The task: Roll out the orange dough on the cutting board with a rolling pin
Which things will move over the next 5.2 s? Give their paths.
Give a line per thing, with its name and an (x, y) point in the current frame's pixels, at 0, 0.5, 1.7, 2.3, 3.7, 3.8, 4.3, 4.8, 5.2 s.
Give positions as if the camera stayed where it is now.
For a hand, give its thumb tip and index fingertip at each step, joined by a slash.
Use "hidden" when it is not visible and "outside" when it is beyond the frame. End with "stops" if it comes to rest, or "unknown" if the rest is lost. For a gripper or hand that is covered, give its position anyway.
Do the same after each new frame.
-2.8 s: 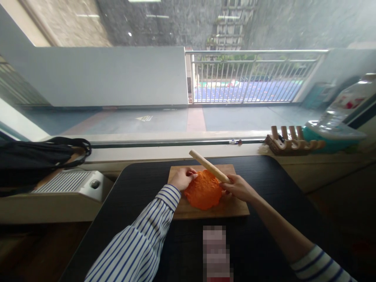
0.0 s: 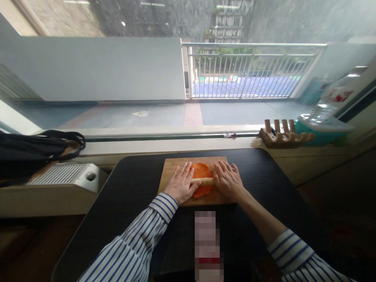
wooden rolling pin: (203, 182) (203, 181) (203, 181) (203, 174) (203, 174) (202, 173) (203, 175) (203, 181) (202, 177)
left hand: (200, 183)/(194, 168) (199, 179)/(194, 166) (198, 179)/(192, 167) (197, 167)/(190, 159) (197, 167)/(190, 158) (196, 166)/(190, 157) (197, 170)/(191, 160) (200, 179)/(192, 166) (201, 178)/(192, 162)
right hand: (215, 172)/(214, 165) (215, 170)/(213, 162) (215, 172)/(214, 165) (212, 160)/(209, 153) (211, 160)/(209, 152) (210, 158)/(208, 151) (211, 161)/(209, 154) (213, 171)/(213, 163) (211, 163)/(209, 156)

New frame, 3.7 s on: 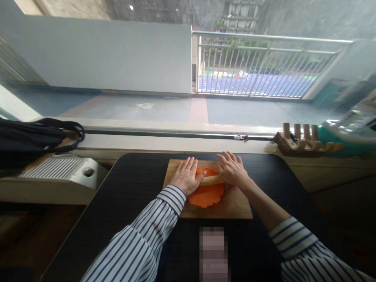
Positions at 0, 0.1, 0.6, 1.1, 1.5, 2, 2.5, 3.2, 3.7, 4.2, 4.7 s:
wooden rolling pin: (210, 180) (210, 179) (211, 181) (211, 188) (209, 183) (210, 184) (211, 192) (204, 194) (195, 188) (195, 183) (195, 175)
left hand: (205, 172)/(197, 160) (204, 170)/(196, 159) (205, 175)/(198, 163) (208, 187)/(199, 170) (209, 186)/(199, 165) (207, 181)/(199, 166) (208, 198)/(201, 177) (186, 202)/(190, 191) (178, 195)/(179, 184) (188, 185)/(180, 171) (186, 168)/(179, 159)
right hand: (220, 164)/(218, 155) (219, 162)/(217, 154) (220, 166)/(218, 158) (224, 178)/(222, 169) (221, 168)/(218, 160) (222, 172)/(219, 165) (224, 185)/(222, 177) (219, 199)/(218, 189) (207, 191)/(205, 180) (205, 178)/(204, 168) (204, 163)/(202, 157)

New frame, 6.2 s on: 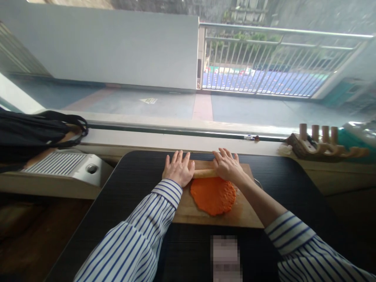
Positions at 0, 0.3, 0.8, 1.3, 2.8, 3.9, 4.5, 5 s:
wooden rolling pin: (204, 173) (204, 170) (205, 177) (204, 174) (205, 177) (204, 186) (204, 181) (203, 195)
left hand: (193, 162)/(188, 153) (192, 157)/(188, 149) (193, 169)/(189, 160) (192, 164)/(189, 155) (194, 164)/(190, 156) (196, 182)/(185, 170) (194, 170)/(186, 159) (193, 199)/(186, 181)
right hand: (215, 159)/(213, 152) (216, 156)/(213, 149) (215, 167)/(214, 158) (214, 161)/(213, 154) (217, 168)/(216, 159) (215, 182)/(215, 169) (214, 174)/(215, 164) (216, 199)/(216, 181)

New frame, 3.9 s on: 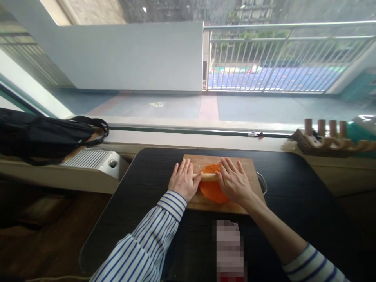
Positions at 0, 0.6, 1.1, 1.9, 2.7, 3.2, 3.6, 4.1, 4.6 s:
wooden rolling pin: (209, 177) (209, 173) (208, 185) (208, 173) (208, 182) (208, 191) (222, 187) (222, 182) (221, 178)
left hand: (201, 173)/(192, 163) (200, 163)/(192, 154) (199, 188)/(192, 173) (200, 165)/(192, 156) (200, 182)/(193, 170) (192, 193)/(195, 185) (208, 190)/(210, 182) (215, 183)/(209, 169) (214, 174)/(208, 161)
right hand: (219, 173)/(219, 163) (217, 166)/(219, 158) (219, 188)/(219, 173) (215, 166)/(217, 157) (217, 183)/(218, 169) (224, 198)/(219, 185) (240, 195)/(234, 187) (234, 180)/(234, 168) (233, 169)/(232, 163)

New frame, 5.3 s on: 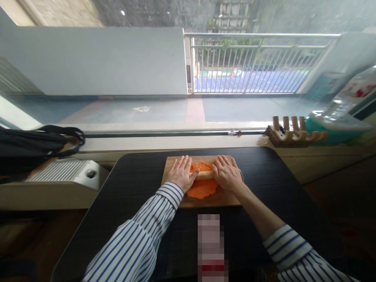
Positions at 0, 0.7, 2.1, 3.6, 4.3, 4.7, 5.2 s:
wooden rolling pin: (204, 175) (203, 172) (202, 172) (200, 165) (204, 175) (204, 181) (202, 185)
left hand: (198, 170)/(190, 159) (196, 165)/(190, 157) (197, 163)/(191, 155) (196, 149)/(190, 145) (199, 168)/(191, 158) (199, 181)/(190, 167) (190, 187)/(186, 173)
right hand: (213, 166)/(214, 159) (213, 163)/(214, 154) (212, 162)/(212, 156) (211, 150)/(210, 149) (213, 168)/(214, 160) (215, 181)/(215, 168) (216, 189)/(213, 182)

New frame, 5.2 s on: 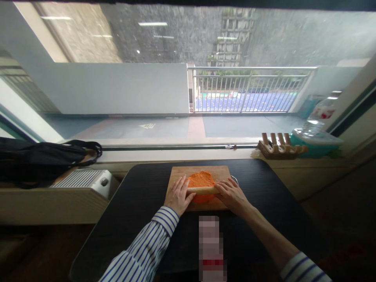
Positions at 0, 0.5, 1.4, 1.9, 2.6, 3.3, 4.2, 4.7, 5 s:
wooden rolling pin: (203, 190) (206, 167) (209, 162) (210, 172) (204, 178) (203, 198) (200, 200) (201, 196) (203, 193)
left hand: (193, 192)/(189, 180) (186, 186)/(182, 185) (188, 176)/(186, 175) (199, 183)/(197, 175) (205, 203)/(199, 180) (192, 201)/(192, 192) (195, 201)/(192, 186) (196, 194)/(192, 181) (197, 188)/(192, 177)
right hand: (216, 194)/(213, 188) (215, 177)/(216, 177) (213, 177)/(214, 174) (221, 183)/(222, 183) (219, 185)/(216, 181) (216, 203)/(215, 201) (209, 201)/(209, 189) (209, 192)/(208, 183) (210, 184)/(210, 177)

